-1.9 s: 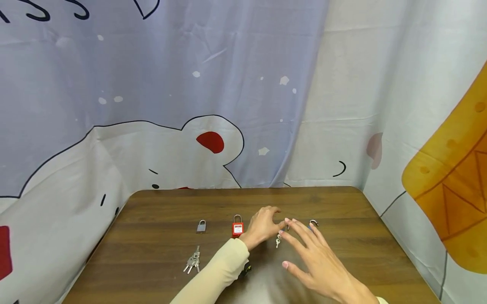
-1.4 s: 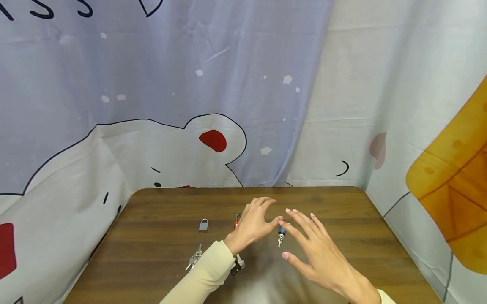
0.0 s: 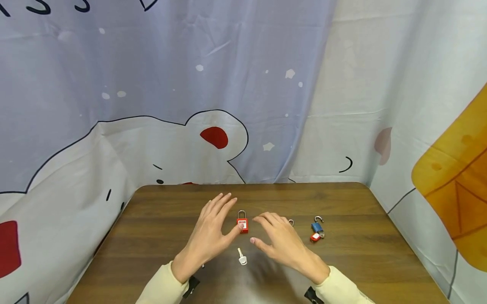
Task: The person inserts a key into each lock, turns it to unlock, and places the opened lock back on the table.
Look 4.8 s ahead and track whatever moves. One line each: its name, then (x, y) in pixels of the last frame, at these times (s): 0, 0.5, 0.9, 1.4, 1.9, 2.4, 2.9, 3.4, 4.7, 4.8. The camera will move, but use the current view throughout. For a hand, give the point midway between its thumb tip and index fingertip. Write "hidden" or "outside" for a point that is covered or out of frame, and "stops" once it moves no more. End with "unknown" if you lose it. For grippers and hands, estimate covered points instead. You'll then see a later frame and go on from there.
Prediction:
left hand: (236, 210) (231, 213) (232, 220) (231, 223) (231, 226) (230, 228) (230, 229) (230, 230) stops
right hand: (249, 228) (243, 242) (243, 253) (242, 260) stops

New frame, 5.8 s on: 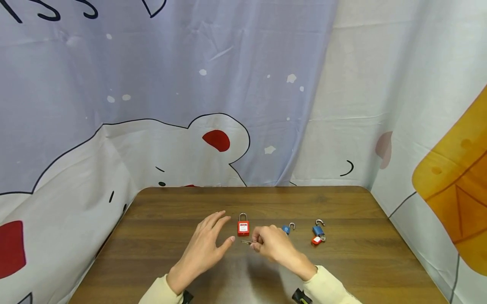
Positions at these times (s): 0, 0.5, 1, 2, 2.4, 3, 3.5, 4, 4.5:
single silver key: (249, 242) (259, 230) (273, 222) (284, 219) (283, 219) (284, 219) (284, 219) (282, 221) (281, 222)
left hand: (230, 226) (236, 220) (240, 211) (238, 220) (243, 222) (243, 222) (243, 223) (242, 226) (244, 228)
right hand: (251, 243) (260, 234) (274, 227) (283, 225) stops

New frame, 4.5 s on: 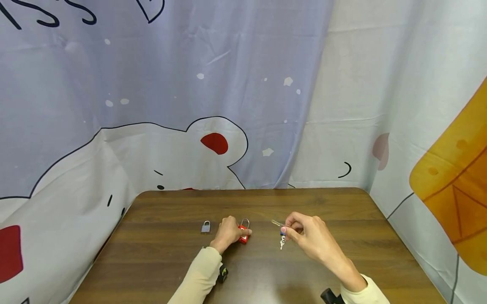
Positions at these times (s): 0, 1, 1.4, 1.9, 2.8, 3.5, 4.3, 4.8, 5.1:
large red padlock with white label: (244, 234) (245, 220) (249, 211) (251, 204) (249, 201) (245, 202) (248, 204) (249, 206) (252, 208)
single silver key: (279, 224) (282, 213) (284, 211) (277, 212) (264, 219) stops
left hand: (243, 231) (244, 215) (246, 205) (248, 199) (244, 196) (237, 196) (239, 199) (241, 202) (244, 205)
right hand: (280, 229) (282, 218) (284, 216) (278, 218) (264, 226) (259, 226) stops

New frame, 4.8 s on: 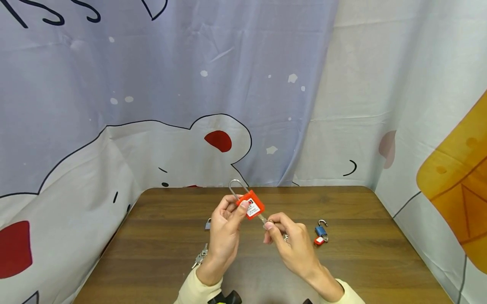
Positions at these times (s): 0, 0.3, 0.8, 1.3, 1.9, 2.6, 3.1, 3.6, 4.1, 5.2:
large red padlock with white label: (252, 204) (255, 207) (262, 210) (260, 213) (260, 216) (262, 224) (265, 232) stops
single silver key: (264, 220) (265, 220) (269, 223) hidden hidden (264, 238) (263, 248) (263, 250) (263, 250) hidden
left hand: (244, 200) (248, 203) (256, 207) (260, 208) (260, 211) (263, 222) (265, 228) (266, 230) (266, 230) (270, 230)
right hand: (263, 224) (262, 224) (265, 223) (267, 225) (267, 230) (272, 212) (262, 214) (262, 217) (265, 212) (262, 219)

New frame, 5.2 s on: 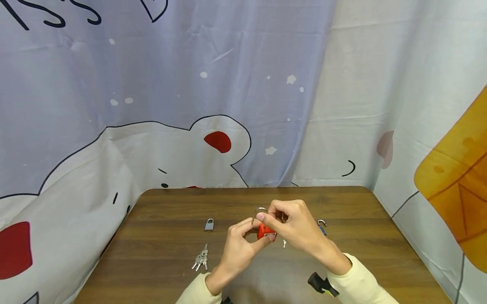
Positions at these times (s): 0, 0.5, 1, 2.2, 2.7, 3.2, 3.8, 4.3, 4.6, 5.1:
large red padlock with white label: (266, 231) (261, 225) (256, 220) (246, 225) (246, 229) (245, 230) (247, 232) (249, 233) (246, 233) (244, 226)
single silver key: hidden (259, 243) (252, 237) (243, 240) (243, 245) stops
left hand: (269, 229) (263, 224) (254, 219) (242, 223) (242, 227) (240, 229) (240, 232) (241, 230) (242, 225) (243, 217)
right hand: (262, 219) (267, 210) (270, 210) (271, 241) (266, 249) (267, 252) (267, 253) (269, 253) (267, 250) (264, 240)

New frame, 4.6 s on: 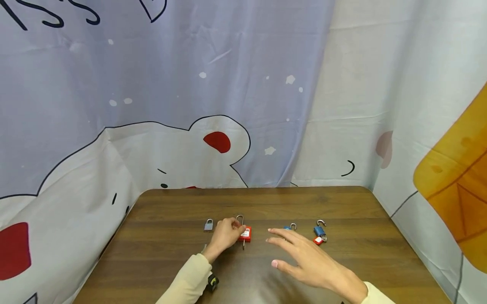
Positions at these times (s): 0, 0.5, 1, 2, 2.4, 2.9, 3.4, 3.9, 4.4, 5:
bunch of silver keys: (205, 248) (205, 248) (205, 248) (205, 248) (205, 248) (205, 248) (205, 248) (202, 254) (201, 257) (202, 259)
left hand: (241, 225) (242, 217) (234, 211) (217, 204) (216, 204) (215, 205) (209, 207) (199, 214) (196, 219) (196, 219)
right hand: (267, 250) (264, 240) (262, 230) (224, 238) (212, 240) (205, 244) (203, 251) (204, 252) (212, 254) (213, 254)

